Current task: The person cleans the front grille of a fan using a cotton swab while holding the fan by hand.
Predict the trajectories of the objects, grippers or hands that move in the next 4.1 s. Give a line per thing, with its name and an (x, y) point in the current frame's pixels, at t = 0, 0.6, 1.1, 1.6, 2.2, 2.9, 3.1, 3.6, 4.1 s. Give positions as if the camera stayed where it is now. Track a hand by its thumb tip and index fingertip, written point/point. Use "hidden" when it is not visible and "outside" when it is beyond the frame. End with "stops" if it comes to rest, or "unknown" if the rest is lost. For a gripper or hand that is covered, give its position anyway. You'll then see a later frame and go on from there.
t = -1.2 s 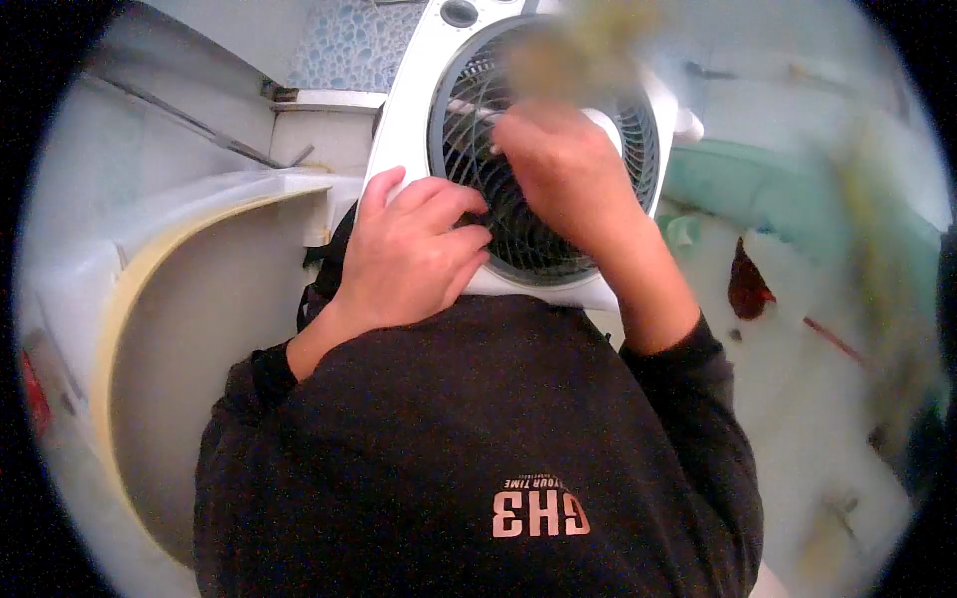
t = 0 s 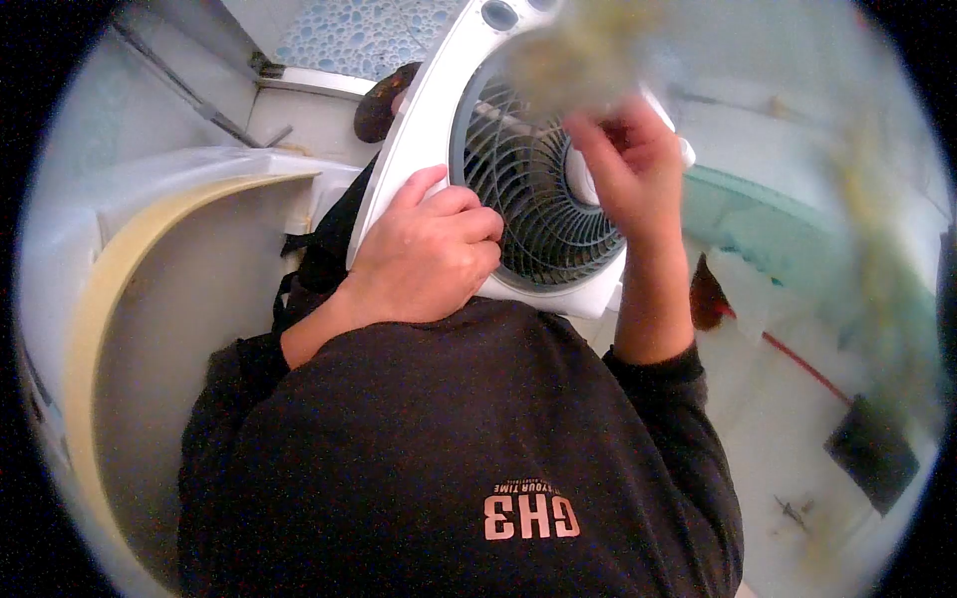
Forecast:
white box fan with grey grille: (532, 161) (534, 162) (527, 161) (527, 163) (525, 166) (558, 159) (566, 155) (569, 158) (574, 163)
cotton swab: hidden (585, 139) (496, 114) (560, 143) (523, 158) (483, 175) (515, 152) (632, 105) (697, 151)
left hand: (479, 266)/(482, 260) (482, 264)/(492, 251) (487, 255)/(495, 244) (485, 258)/(490, 248) (484, 260)/(489, 250) (483, 257)/(490, 251) (489, 254)/(496, 246) stops
right hand: (564, 123)/(577, 122) (548, 128)/(551, 128) (518, 134)/(509, 123) (523, 125)/(530, 121) (518, 126)/(531, 128) (501, 169)/(508, 172) (517, 162)/(528, 164) (612, 100)/(615, 104) (691, 146)/(685, 151)

